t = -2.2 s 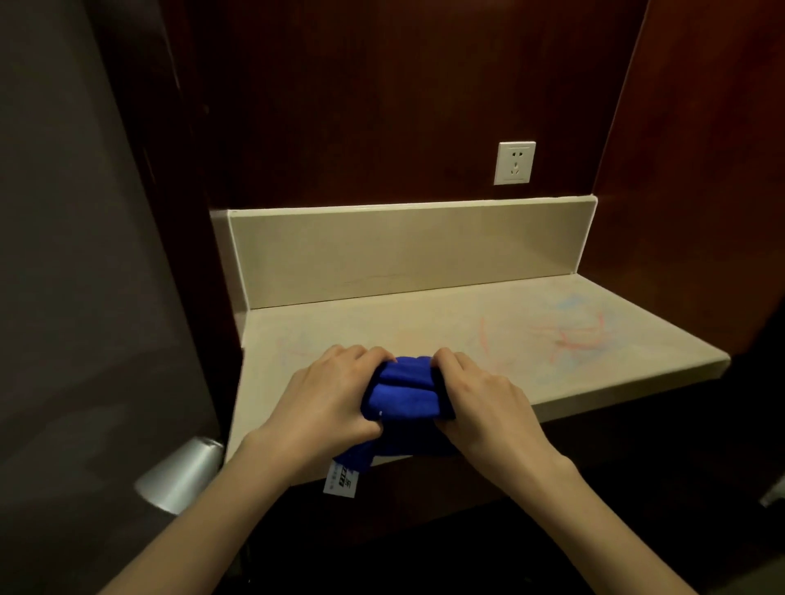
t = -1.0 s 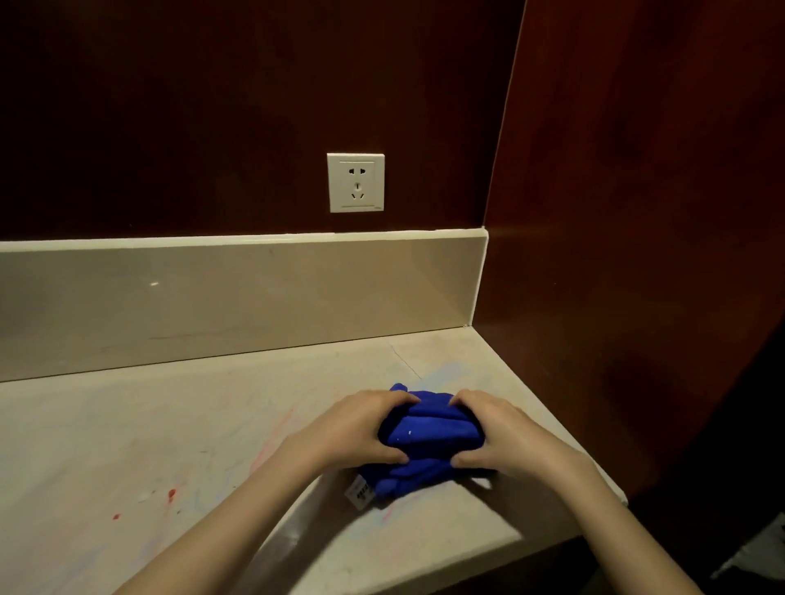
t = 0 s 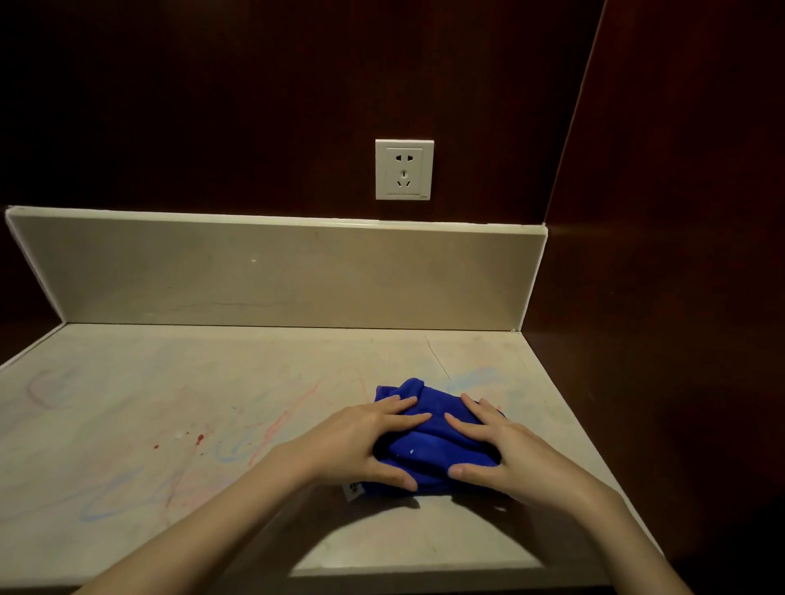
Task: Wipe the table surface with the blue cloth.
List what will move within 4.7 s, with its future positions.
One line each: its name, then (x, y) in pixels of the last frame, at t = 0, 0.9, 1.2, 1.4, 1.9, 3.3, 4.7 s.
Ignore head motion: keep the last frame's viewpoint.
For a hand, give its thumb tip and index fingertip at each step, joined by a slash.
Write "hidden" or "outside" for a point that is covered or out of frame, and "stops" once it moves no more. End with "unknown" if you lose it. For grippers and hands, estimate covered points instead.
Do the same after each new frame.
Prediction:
blue cloth: (428, 442) (444, 400) (462, 360) (477, 346) (483, 345) (511, 465) (483, 357)
left hand: (418, 482)/(436, 406) (434, 431)/(454, 373) (456, 382)/(469, 336) (471, 364)/(480, 323) (478, 362)/(486, 328) (509, 497)/(511, 425) (484, 368)/(483, 332)
right hand: (444, 471)/(437, 405) (475, 423)/(451, 377) (490, 367)/(473, 336) (503, 352)/(488, 325) (510, 353)/(492, 337) (536, 478)/(525, 426) (501, 358)/(496, 332)

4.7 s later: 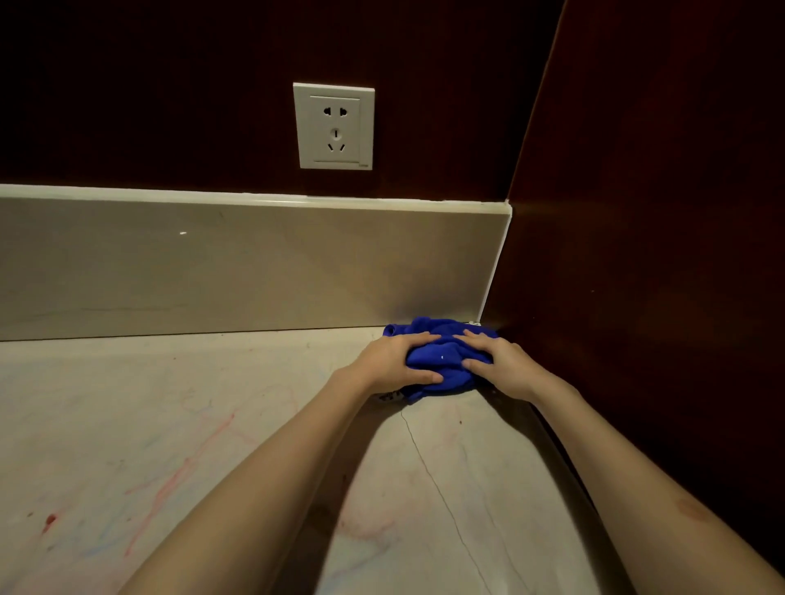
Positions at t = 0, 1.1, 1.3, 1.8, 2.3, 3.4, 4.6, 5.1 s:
blue cloth: (439, 359) outside (477, 572) (418, 425) (385, 344) (331, 571) (314, 384) (318, 348)
left hand: (441, 374)/(439, 330) outside/(481, 551) outside/(463, 508) (407, 449)/(411, 388) (378, 358)/(384, 317) outside/(332, 514) (300, 401)/(317, 352) (305, 364)/(318, 322)
right hand: (460, 360)/(453, 328) outside/(508, 564) outside/(486, 513) (444, 435)/(430, 384) (406, 348)/(398, 312) outside/(348, 513) (343, 386)/(329, 347) (330, 359)/(329, 323)

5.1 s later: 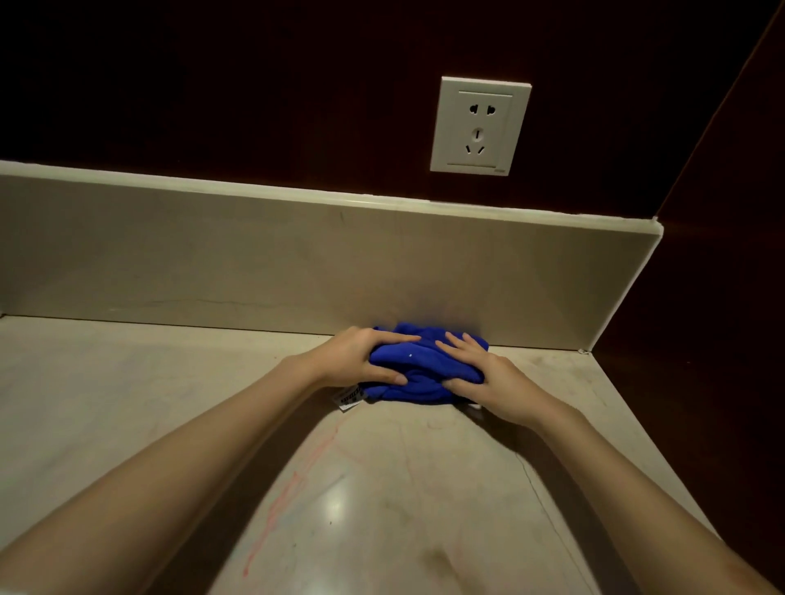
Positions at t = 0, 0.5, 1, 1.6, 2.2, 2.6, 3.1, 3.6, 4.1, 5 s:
blue cloth: (421, 364) (424, 408) outside outside (361, 382) (364, 360) (344, 407) outside outside (297, 363)
left hand: (407, 381)/(419, 335) (409, 437)/(422, 374) outside/(428, 588) outside/(399, 556) (342, 401)/(363, 348) (345, 376)/(366, 330) (322, 435)/(349, 372) outside/(279, 562) outside (278, 378)/(302, 331)
right hand: (437, 380)/(432, 338) (449, 420)/(441, 380) outside outside (378, 388)/(378, 348) (379, 361)/(378, 327) (353, 437)/(362, 376) outside/(291, 588) outside (309, 382)/(314, 332)

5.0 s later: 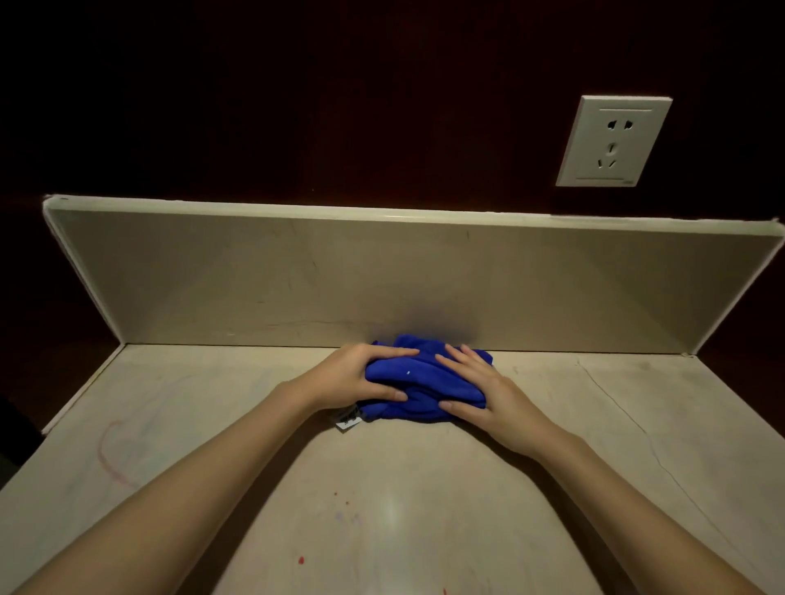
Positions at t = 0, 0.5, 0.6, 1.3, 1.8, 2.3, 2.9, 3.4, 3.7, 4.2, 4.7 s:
blue cloth: (421, 380) (425, 384) (426, 393) outside outside (439, 501) (421, 372) (418, 394) (406, 502) outside outside
left hand: (407, 396)/(418, 348) (412, 407)/(420, 354) (412, 419)/(419, 363) outside/(458, 582) outside (421, 529)/(433, 457) (408, 386)/(416, 348) (405, 417)/(414, 374) (389, 535)/(402, 462) outside outside/(335, 557)
right hand: (438, 400)/(433, 349) (440, 408)/(436, 355) (441, 422)/(438, 365) outside outside (466, 524)/(451, 454) (440, 381)/(431, 340) (439, 412)/(430, 365) (437, 531)/(425, 458) outside outside/(354, 540)

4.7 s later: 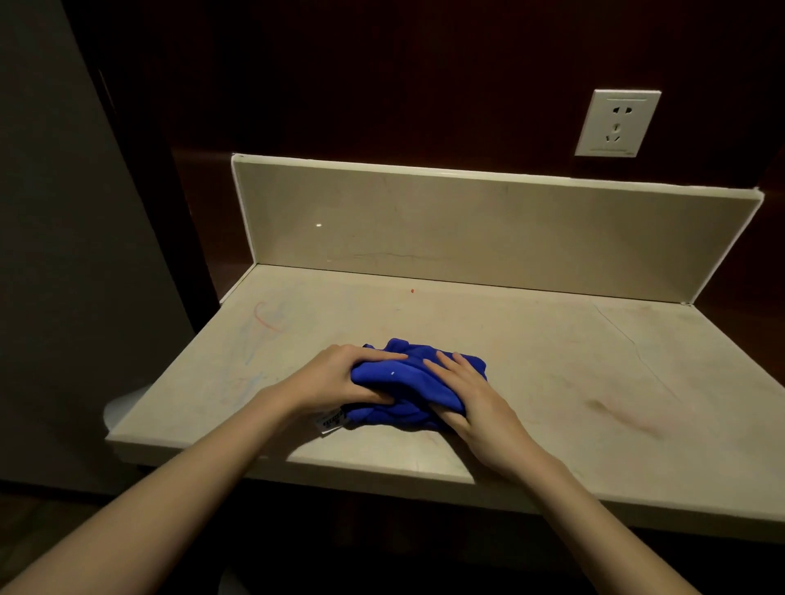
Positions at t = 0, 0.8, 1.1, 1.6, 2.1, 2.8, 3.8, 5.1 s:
blue cloth: (408, 386) (404, 287) (402, 295) (383, 381) (367, 450) (368, 339) (369, 293) (289, 415)
left hand: (393, 398)/(410, 360) (392, 292)/(403, 271) (390, 306)/(400, 282) (366, 396)/(382, 356) (347, 475)/(368, 413) (353, 347)/(369, 318) (357, 303)/(371, 275) (269, 431)/(293, 378)
right hand: (429, 398)/(422, 353) (420, 293)/(416, 267) (414, 306)/(414, 278) (402, 396)/(400, 351) (390, 475)/(384, 412) (387, 348)/(383, 313) (385, 296)/(385, 276) (304, 419)/(306, 374)

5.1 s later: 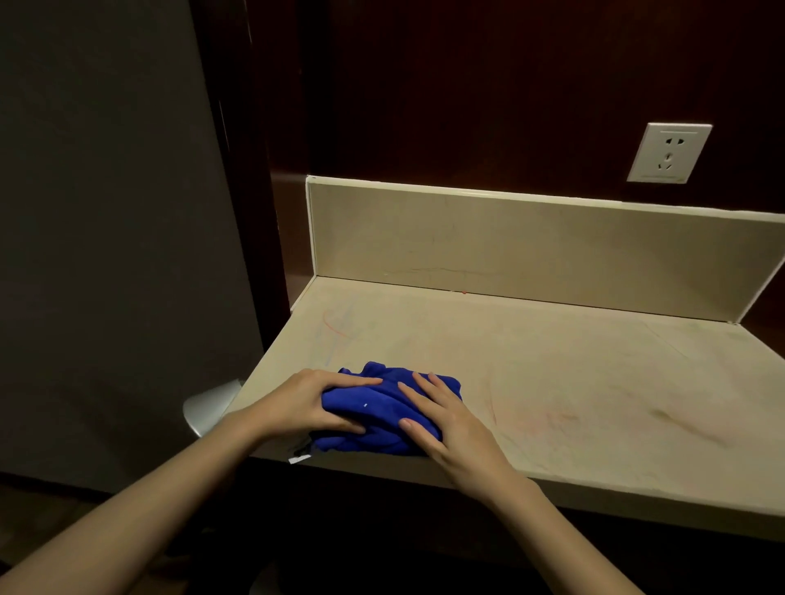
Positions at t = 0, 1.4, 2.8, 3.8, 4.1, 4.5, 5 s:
blue cloth: (383, 410) (366, 303) (327, 355) (355, 294) (353, 296) (331, 323) (293, 407)
left hand: (366, 423)/(384, 376) (355, 315)/(371, 293) (313, 359)/(333, 329) (358, 277)/(358, 269) (355, 283)/(357, 276) (331, 311)/(342, 300) (283, 402)/(303, 374)
right hand: (399, 413)/(394, 373) (379, 306)/(380, 289) (342, 351)/(343, 326) (366, 285)/(364, 271) (364, 287)/(364, 274) (344, 319)/(346, 299) (301, 418)/(307, 376)

